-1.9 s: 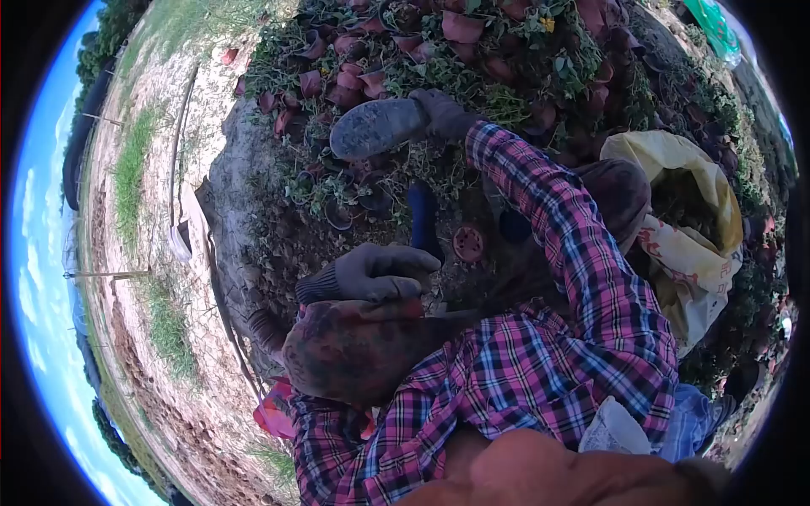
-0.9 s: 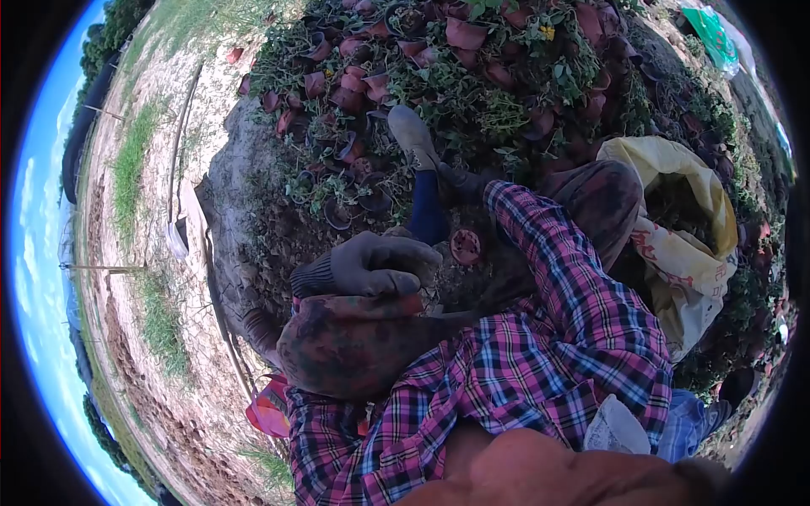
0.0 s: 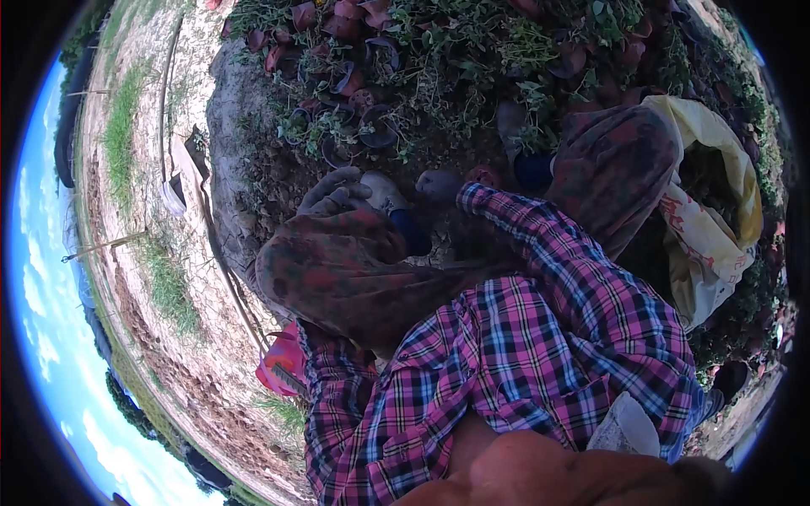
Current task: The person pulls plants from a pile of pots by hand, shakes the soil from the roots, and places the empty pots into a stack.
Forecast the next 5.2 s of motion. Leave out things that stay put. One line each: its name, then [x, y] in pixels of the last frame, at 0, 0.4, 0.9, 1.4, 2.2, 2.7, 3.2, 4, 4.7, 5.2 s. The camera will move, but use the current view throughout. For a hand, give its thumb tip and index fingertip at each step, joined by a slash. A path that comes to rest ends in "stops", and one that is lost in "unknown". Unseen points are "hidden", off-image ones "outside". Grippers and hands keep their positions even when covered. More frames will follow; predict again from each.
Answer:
grey shoe: [383, 194] [384, 182] [378, 189] [371, 191] [372, 194] [366, 242] stops
crumpled red plastic pot: [378, 129] [378, 129] [378, 129] [378, 129] [378, 129] [378, 129] [378, 129] [380, 124] [354, 128] [347, 129]
left hand: [343, 189]/[355, 176] [312, 203]/[314, 193] [358, 307]/[357, 301] [362, 315]/[363, 310] [363, 289]/[364, 283] [356, 272]/[357, 267] [237, 166]/[239, 159] [291, 149]/[290, 147] [363, 145]/[338, 112] [365, 147]/[345, 122]
right hand: [420, 192]/[419, 193] [420, 208]/[426, 202] [416, 205]/[417, 201] [410, 216]/[408, 211] [383, 223]/[391, 219] [399, 231]/[401, 224] [441, 195]/[435, 181] [385, 149]/[381, 127] [367, 138]/[369, 146] [368, 128]/[358, 142]

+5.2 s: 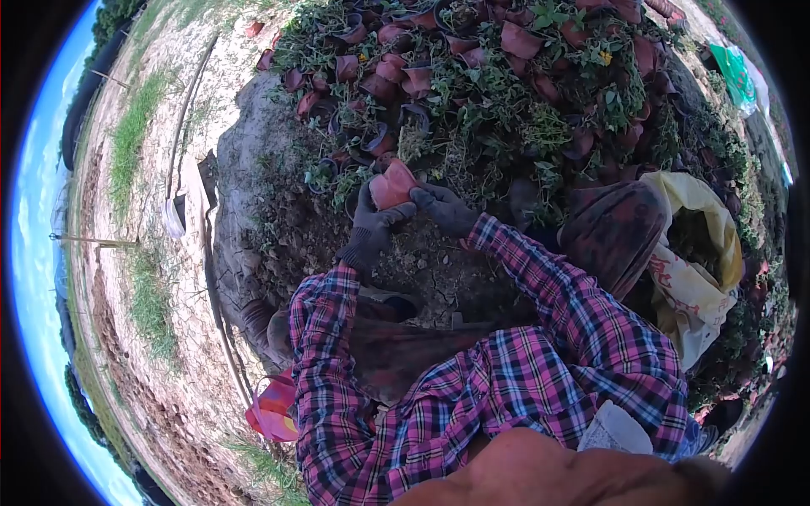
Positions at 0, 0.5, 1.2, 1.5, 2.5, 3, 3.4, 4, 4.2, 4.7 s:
red plastic pot with drain holes: [488, 233] [488, 233] [488, 233] [488, 233] [492, 236] [486, 232] [484, 212] [475, 160] [469, 167] [482, 185]
crumpled red plastic pot: [392, 186] [433, 198] [445, 202] [449, 211] [479, 226] [473, 236] [469, 240] [448, 178] stops
left hand: [409, 206]/[387, 179] [437, 226]/[415, 177] [431, 222]/[424, 208] [425, 231]/[425, 230] [478, 243]/[463, 243] [475, 259]/[462, 221] [467, 258]/[465, 229] [436, 199]/[435, 178] [429, 192]/[430, 180] [412, 196]/[423, 185]
right hand: [416, 188]/[400, 200] [435, 203]/[425, 178] [437, 219]/[432, 192] [443, 221]/[435, 199] [500, 245]/[464, 209] [491, 242]/[480, 217] [485, 230]/[483, 229] [467, 162]/[472, 156] [454, 163]/[448, 160] [460, 165]/[442, 166]

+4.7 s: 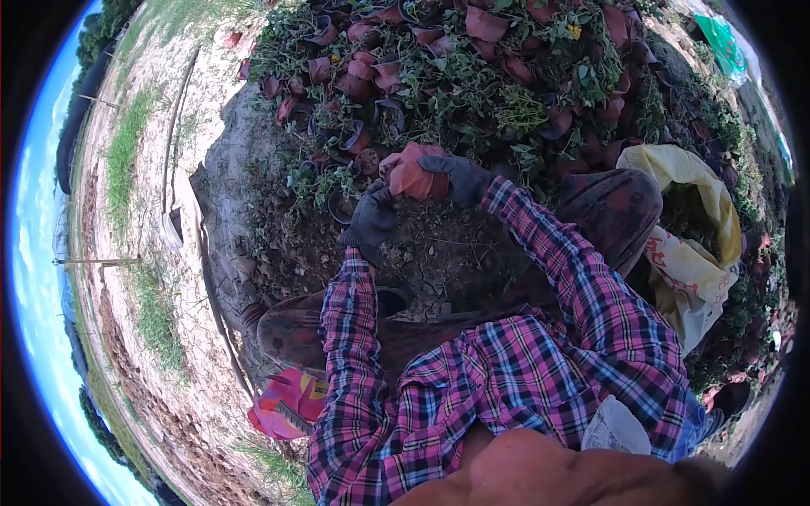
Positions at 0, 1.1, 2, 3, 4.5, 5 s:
crumpled red plastic pot: [413, 172] [453, 230] [444, 234] [444, 234] [444, 234] hidden
red plastic pot: [343, 206] [343, 206] [399, 175] [387, 203] [419, 244] [445, 228]
root ball of soil: hidden hidden hidden hidden [363, 202] [340, 215]
left hand: [386, 191]/[397, 178] [362, 224]/[368, 222] [401, 193]/[400, 187] [392, 211]/[376, 196] [400, 244]/[399, 239] [446, 233]/[435, 214]
right hand: [426, 156]/[411, 158] [451, 214]/[448, 215] [413, 181]/[408, 179] [393, 201]/[388, 176] [389, 193]/[383, 186] [462, 249]/[444, 211]

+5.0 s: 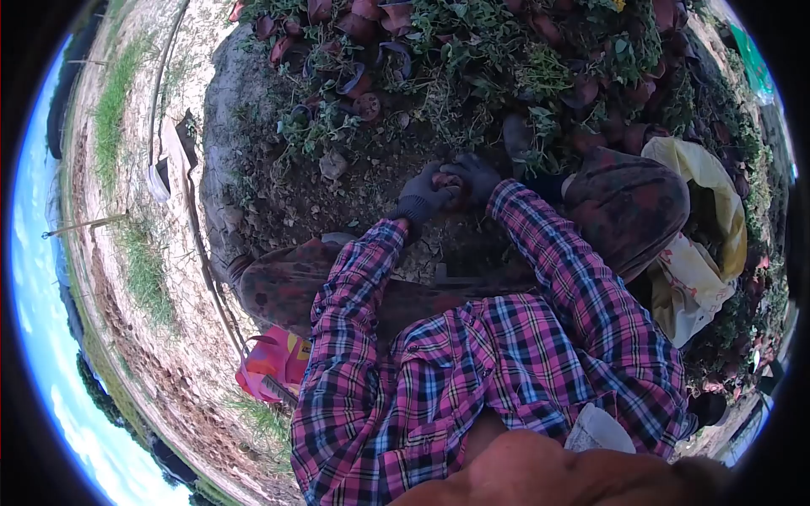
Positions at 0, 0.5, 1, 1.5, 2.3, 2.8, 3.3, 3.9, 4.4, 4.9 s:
red plastic pot: [448, 187] [442, 193] [440, 186] [404, 135] [404, 137] [460, 180] [442, 195] stops
root ball of soil: [333, 164] [333, 164] [333, 164] [333, 164] [333, 164] [330, 167] [355, 152] [386, 144] hidden hidden
bunch of wilted plants: hidden hidden hidden hidden hidden hidden hidden hidden [393, 123] [444, 115]
left hand: [448, 193]/[438, 171] [442, 207]/[435, 170] [438, 192]/[430, 168] [424, 174]/[426, 159] [423, 147]/[417, 127] [358, 166]/[345, 166] [344, 146]/[343, 153] [364, 147]/[362, 149] [372, 155]/[366, 149] [392, 152]/[380, 141]
right hand: [463, 210]/[447, 168] [455, 207]/[445, 165] [456, 187]/[452, 155] [411, 142]/[406, 131] [429, 105]/[391, 119] [463, 164]/[457, 167] [407, 149]/[413, 134] [373, 154]/[383, 135] [356, 150]/[367, 138] [414, 123]/[410, 133]

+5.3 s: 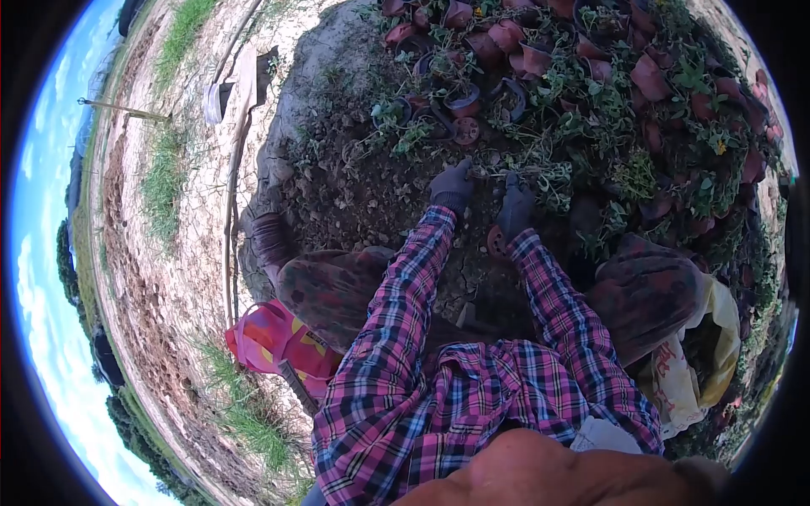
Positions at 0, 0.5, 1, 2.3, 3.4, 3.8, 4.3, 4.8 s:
bunch of wilted plants: [534, 175] [529, 146] [484, 139] [436, 147] [503, 138] [484, 141] [518, 138] [749, 356]
left hand: [472, 179]/[466, 162] [391, 176]/[378, 172] [356, 143]/[354, 141] [445, 179]/[435, 160] [393, 166]/[359, 144] [462, 157]/[463, 147] [481, 173]/[482, 140] [459, 159]/[461, 151]
right hand: [513, 173]/[501, 183] [506, 152]/[497, 153] [470, 176]/[469, 175] [442, 176]/[452, 165] [518, 124]/[496, 142] [495, 146]/[483, 167] [512, 142]/[492, 138] [739, 345]/[742, 331]

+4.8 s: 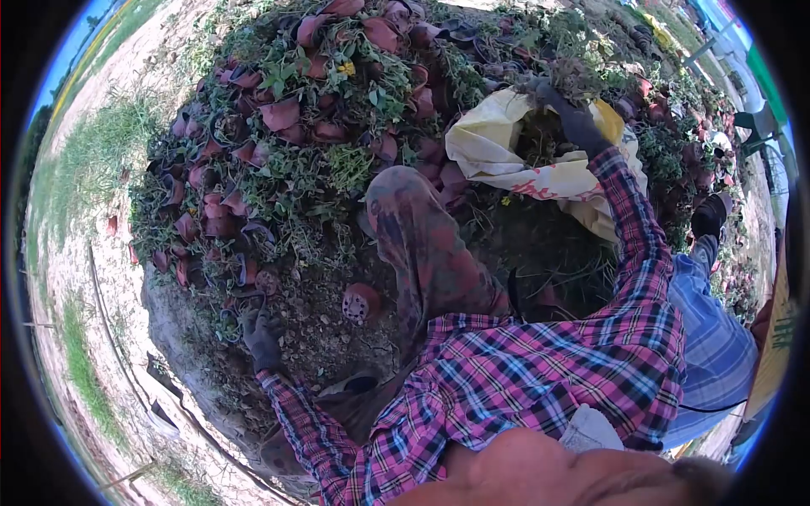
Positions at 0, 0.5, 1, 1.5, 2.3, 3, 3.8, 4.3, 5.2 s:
yellow and white woven sack: [547, 162] [547, 162] [555, 157] [526, 119] [485, 154] [459, 124] stops
red plastic pot: hidden hidden hidden hidden hidden [228, 321] [226, 326] [208, 355] [242, 347]
left hand: [264, 314]/[260, 309] [255, 314]/[248, 303] [246, 312]/[239, 301] [205, 345]/[199, 343] [215, 329]/[209, 321] [210, 339]/[202, 332] [214, 355]/[209, 355] [224, 333]/[217, 332] [253, 343]/[248, 342]
right hand: [546, 93]/[536, 85] [541, 154]/[531, 142] [555, 180]/[550, 148] [547, 90]/[545, 82] [402, 80]/[407, 62] [232, 233]/[230, 229] [247, 297]/[250, 298] [226, 329]/[229, 331] [273, 303]/[270, 299]

